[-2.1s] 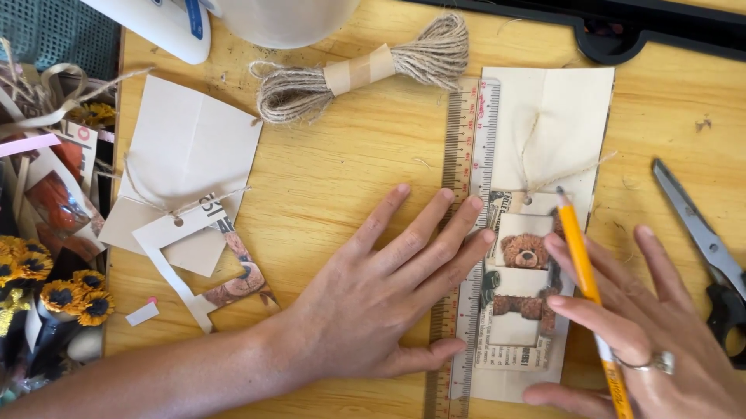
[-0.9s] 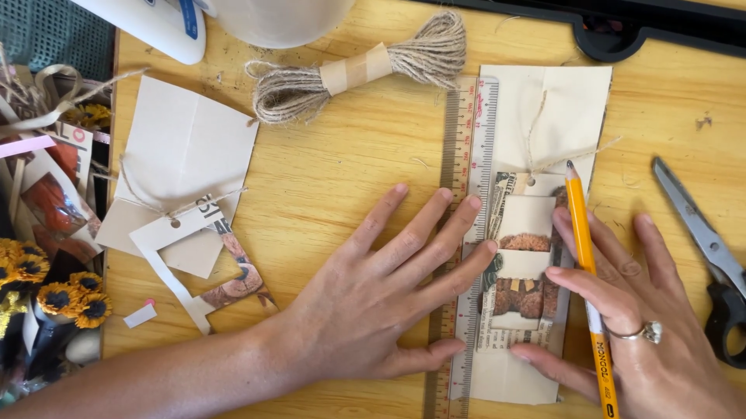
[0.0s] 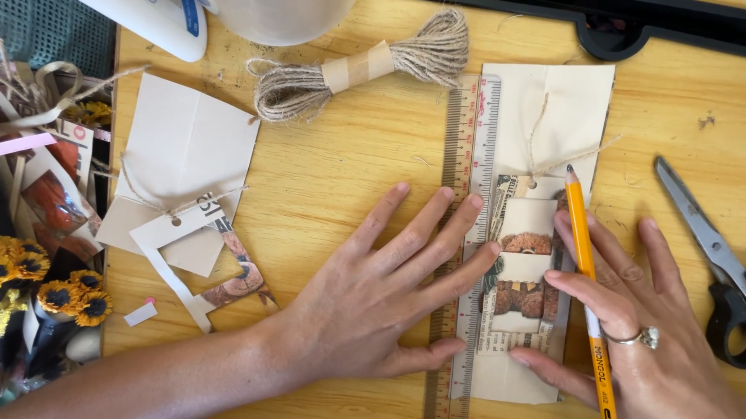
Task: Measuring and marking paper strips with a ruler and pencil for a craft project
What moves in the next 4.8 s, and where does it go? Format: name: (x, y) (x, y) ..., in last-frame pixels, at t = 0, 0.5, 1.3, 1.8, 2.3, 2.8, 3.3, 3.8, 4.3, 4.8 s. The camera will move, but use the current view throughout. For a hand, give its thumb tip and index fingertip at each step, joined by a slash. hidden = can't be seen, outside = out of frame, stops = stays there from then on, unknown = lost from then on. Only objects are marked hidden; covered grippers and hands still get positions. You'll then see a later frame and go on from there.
yellow pencil: (591, 291) (589, 293) (654, 265) (557, 293) (565, 290) (589, 287) (590, 285) (589, 285) (590, 285) (629, 274)
left hand: (465, 350)/(500, 248) (466, 348)/(497, 250) (466, 345)/(492, 249) (467, 347)/(494, 252) (467, 348)/(495, 252) (465, 346)/(495, 252) (465, 349)/(495, 249) (466, 352)/(501, 250) (465, 352)/(504, 267) (466, 351)/(494, 274)
right hand: (515, 356)/(551, 273) (517, 356)/(549, 279) (702, 294)/(657, 232) (505, 340)/(512, 284) (506, 340)/(517, 278) (522, 367)/(541, 278) (522, 358)/(536, 269) (523, 355)/(538, 267) (522, 356)/(540, 266) (650, 367)/(589, 279)

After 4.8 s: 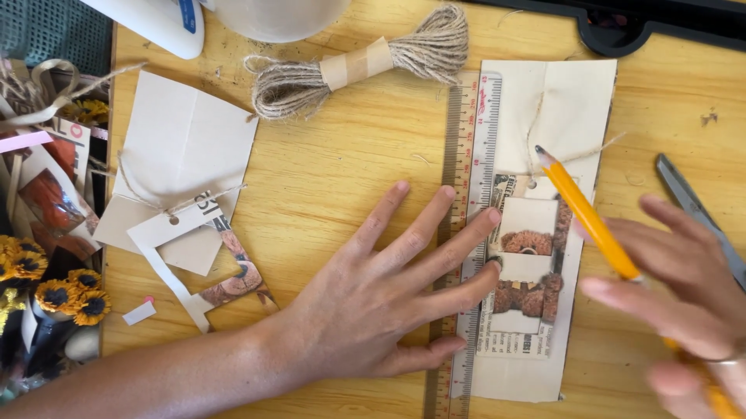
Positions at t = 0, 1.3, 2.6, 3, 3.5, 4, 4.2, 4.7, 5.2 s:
yellow pencil: (629, 272) (606, 389) (645, 179) (632, 162) (625, 160) (637, 152) (647, 148) (638, 152) (623, 157)
left hand: (465, 350)/(493, 272) (464, 349)/(492, 271) (468, 348)/(497, 268) (466, 348)/(494, 268) (462, 345)/(492, 268) (464, 343)/(487, 241) stops
right hand: (651, 365)/(589, 277) (544, 338)/(602, 392) (620, 146)/(620, 164) (519, 120)/(597, 176) (524, 117)/(592, 176) (531, 114)/(587, 173) (547, 113)/(616, 162) (528, 111)/(596, 162) (517, 115)/(588, 173)

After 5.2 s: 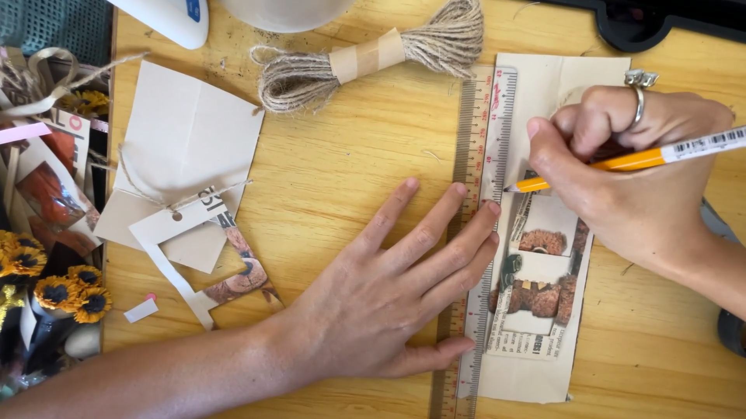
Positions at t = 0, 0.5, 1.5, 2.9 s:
yellow pencil: (643, 159) (641, 156) outside (722, 385)
clear plastic ruler: (476, 247) (475, 245) (458, 253) (408, 266)
newsprint two-window frame tag with twine: (542, 268) (542, 268) (571, 274) (634, 333)
left hand: (475, 344)/(494, 240) (476, 342)/(494, 241) (476, 351)/(492, 241) outside/(476, 371)
right hand: (532, 114)/(606, 175) (531, 111)/(593, 170) (628, 148)/(648, 172) (674, 336)/(691, 356)

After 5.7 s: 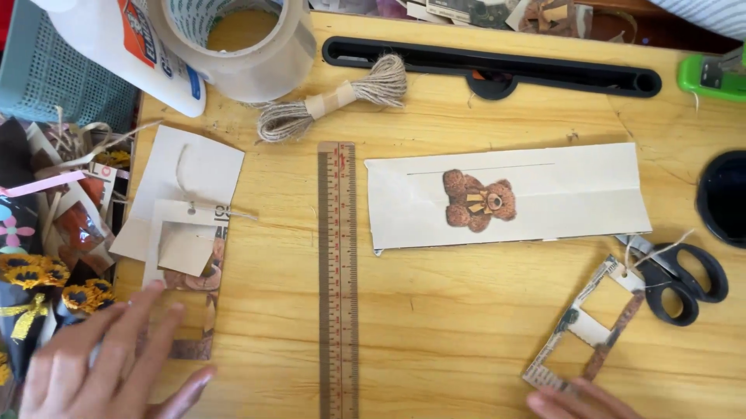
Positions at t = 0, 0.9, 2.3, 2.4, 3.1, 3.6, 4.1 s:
yellow pencil: hidden (631, 389) (659, 360) (669, 360) (686, 356) (697, 366) (741, 377)
newsprint two-window frame tag with twine: (589, 327) (601, 341) (633, 361) (626, 359) (589, 360) (552, 375) (458, 303)
white and brown frame tag with twine: (184, 279) (165, 281) stops
black-handled scissors: (643, 254) (643, 254) (657, 251) (655, 252) (676, 257) (672, 256) (677, 263)
left hand: (221, 363)/(181, 304) (619, 350)/(574, 269) (618, 308)/(635, 306) (599, 320)/(607, 309) (561, 328)/(562, 298) (567, 328)/(576, 332) (515, 259)/(521, 261)
right hand: outside/(536, 394) (593, 367)/(632, 359) (649, 320)/(701, 301) (653, 316)/(709, 299) (690, 288)/(729, 294) (689, 292)/(731, 296) (664, 337)/(655, 288)

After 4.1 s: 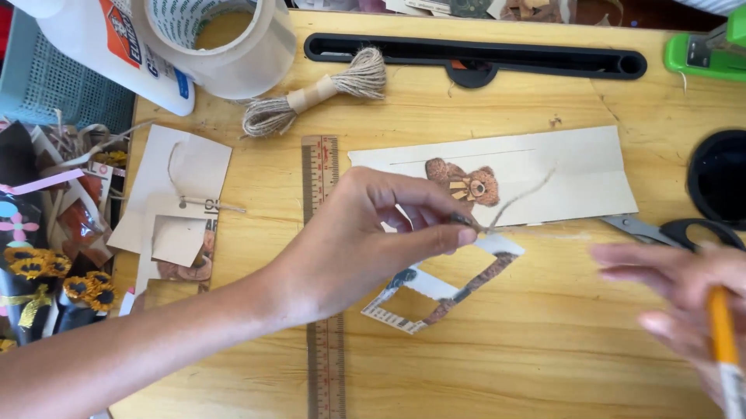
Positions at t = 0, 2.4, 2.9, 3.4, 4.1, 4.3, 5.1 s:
yellow pencil: (726, 355) (573, 311) (575, 323) (523, 315) (521, 309) stops
clear plastic ruler: (325, 326) hidden (380, 237) (370, 241) (366, 241) stops
paper strip with teddy bear picture: (493, 180) (484, 189) (487, 206) stops
newsprint two-window frame tag with twine: (434, 285) (188, 256) stops
right hand: (648, 318)/(640, 269) (520, 284)/(519, 245) (524, 297)/(522, 261) (473, 313)/(458, 261) stops

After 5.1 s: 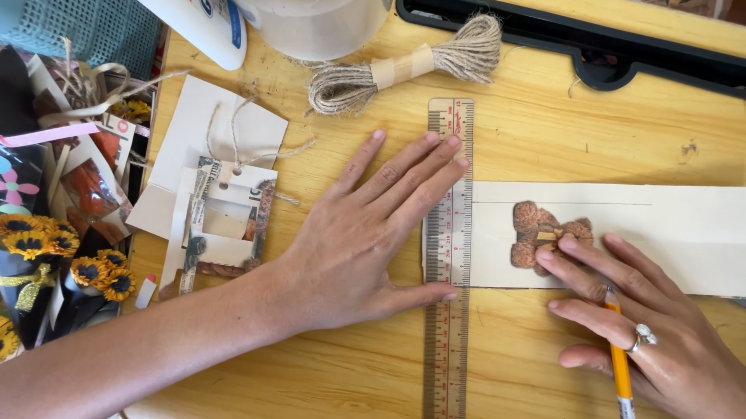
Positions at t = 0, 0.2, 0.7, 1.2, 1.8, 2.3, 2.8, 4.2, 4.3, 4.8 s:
yellow pencil: (621, 370) (621, 370) (622, 371) (723, 372) (623, 272) (645, 250) (622, 276) (579, 341) (577, 351) (574, 369)
left hand: (465, 293)/(466, 159) (464, 295)/(465, 160) (464, 292)/(466, 175) stops
right hand: (554, 357)/(554, 305) (554, 356)/(554, 306) (556, 359)/(553, 304) (660, 336)/(652, 315) (590, 257)/(572, 232) (613, 268)/(626, 257) (634, 284)/(610, 276) (554, 332)/(574, 337) (546, 342)/(573, 348) (554, 376)/(563, 361)

